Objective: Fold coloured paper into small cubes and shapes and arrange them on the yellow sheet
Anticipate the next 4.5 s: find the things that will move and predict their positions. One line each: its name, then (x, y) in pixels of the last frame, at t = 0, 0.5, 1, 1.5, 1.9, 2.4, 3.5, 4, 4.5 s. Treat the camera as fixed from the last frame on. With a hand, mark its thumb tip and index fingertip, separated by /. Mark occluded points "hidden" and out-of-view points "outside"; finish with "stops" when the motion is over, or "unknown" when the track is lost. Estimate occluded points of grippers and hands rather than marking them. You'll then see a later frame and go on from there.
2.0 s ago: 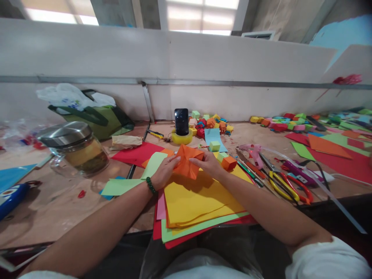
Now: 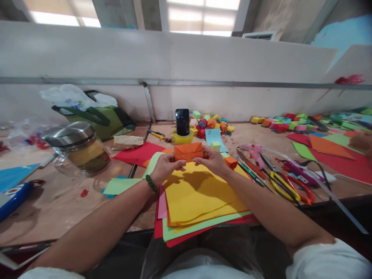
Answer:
orange origami paper: (188, 153) (189, 158) (185, 165) (190, 165) (190, 163) (189, 163) (187, 163) (187, 159) (186, 157)
left hand: (189, 161)/(184, 162) (188, 162)/(188, 160) (183, 157)/(188, 163) (191, 164)/(183, 171) (188, 161)/(190, 157) (192, 167)/(194, 156) (185, 157)/(185, 163) (188, 157)/(189, 156) (181, 156)/(182, 154)
right hand: (192, 159)/(193, 152) (194, 161)/(192, 157) (197, 165)/(190, 165) (192, 160)/(195, 163) (195, 157)/(197, 160) (191, 160)/(189, 154) (193, 159)/(195, 144) (190, 157)/(194, 160) (200, 152)/(201, 150)

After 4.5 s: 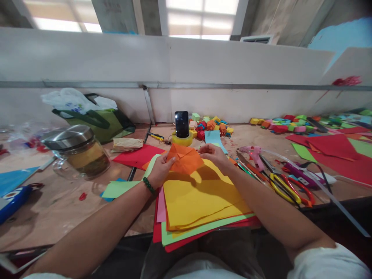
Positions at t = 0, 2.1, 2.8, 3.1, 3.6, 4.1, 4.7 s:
orange origami paper: (185, 160) (188, 171) (186, 174) (187, 177) (189, 182) (187, 178) (187, 176)
left hand: (180, 158)/(181, 157) (184, 166)/(176, 170) unknown
right hand: (199, 154)/(200, 152) (193, 159)/(191, 153) (194, 165)/(193, 160) (194, 168)/(193, 164) (192, 168)/(197, 170) (191, 168)/(195, 169) (192, 169)/(189, 167)

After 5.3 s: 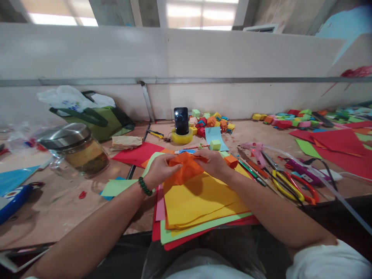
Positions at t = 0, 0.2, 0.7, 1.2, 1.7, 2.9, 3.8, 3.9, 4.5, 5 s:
orange origami paper: (185, 169) (183, 173) (184, 174) (192, 179) (191, 181) (186, 166) (191, 171) (189, 168) (189, 169) (193, 177)
left hand: (181, 165)/(183, 160) (179, 164)/(182, 164) (181, 163)/(188, 158) (185, 169)/(192, 159) (187, 169)/(192, 166) (183, 165)/(184, 161) (188, 167)/(189, 168) (187, 164)/(187, 165) (186, 165)/(186, 166) (189, 169)/(192, 170)
right hand: (196, 159)/(190, 159) (197, 160)/(188, 164) (197, 161)/(192, 166) (196, 164)/(190, 155) (189, 172)/(185, 154) (192, 161)/(193, 159) (192, 162)/(192, 160) (195, 161)/(195, 158) (197, 161)/(195, 160) (191, 166)/(190, 166)

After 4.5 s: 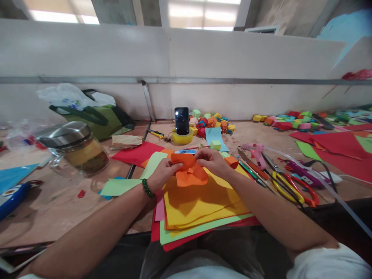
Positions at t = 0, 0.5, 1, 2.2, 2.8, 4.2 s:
orange origami paper: (189, 169) (194, 178) (191, 169) (193, 175) (194, 181) (189, 176)
left hand: (187, 166)/(186, 166) (190, 170)/(192, 170) (184, 166)/(187, 166) (182, 170)/(188, 168) (181, 172)/(185, 174) (182, 168)/(183, 168)
right hand: (197, 162)/(196, 161) (191, 166)/(190, 166) (199, 162)/(196, 162) (200, 164)/(194, 166) (194, 170)/(193, 171) (191, 164)/(187, 164)

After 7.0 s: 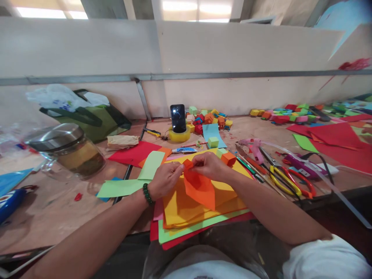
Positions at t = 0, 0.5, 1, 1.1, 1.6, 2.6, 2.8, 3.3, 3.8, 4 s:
orange origami paper: (198, 184) (191, 185) (191, 189) (193, 189) (195, 189) (187, 182) (185, 180) (186, 166) (190, 159) (189, 163)
left hand: (186, 168)/(181, 178) (187, 171)/(190, 176) (184, 175)/(181, 183) (183, 177)/(183, 183) (183, 176)/(186, 182) (180, 159)/(188, 152) (176, 154)/(188, 151) (173, 155)/(187, 149) (195, 174)/(193, 154) (196, 172)/(192, 155)
right hand: (191, 170)/(192, 173) (191, 165)/(187, 170) (185, 171)/(186, 171) (187, 170)/(186, 171) (189, 170)/(187, 171) (191, 166)/(189, 166) (190, 168)/(188, 165) (192, 163)/(190, 156) (191, 158)/(194, 154) (191, 160)/(190, 156)

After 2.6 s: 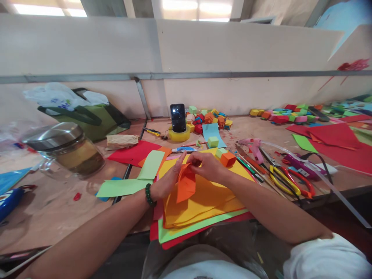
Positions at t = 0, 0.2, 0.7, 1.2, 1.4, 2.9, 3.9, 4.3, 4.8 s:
orange origami paper: (187, 181) (185, 180) (185, 165) (190, 158) (189, 162) (185, 149) (189, 171) (187, 168) (186, 167)
left hand: (180, 159)/(188, 151) (176, 154)/(188, 151) (173, 155)/(187, 148) (195, 173)/(193, 154) (196, 172)/(192, 154) unknown
right hand: (191, 166)/(188, 166) (190, 168)/(187, 164) (192, 163)/(190, 155) (191, 158)/(194, 154) (191, 160)/(190, 155) (184, 158)/(185, 159) (190, 166)/(186, 161) (197, 162)/(191, 162) (194, 161)/(191, 165)

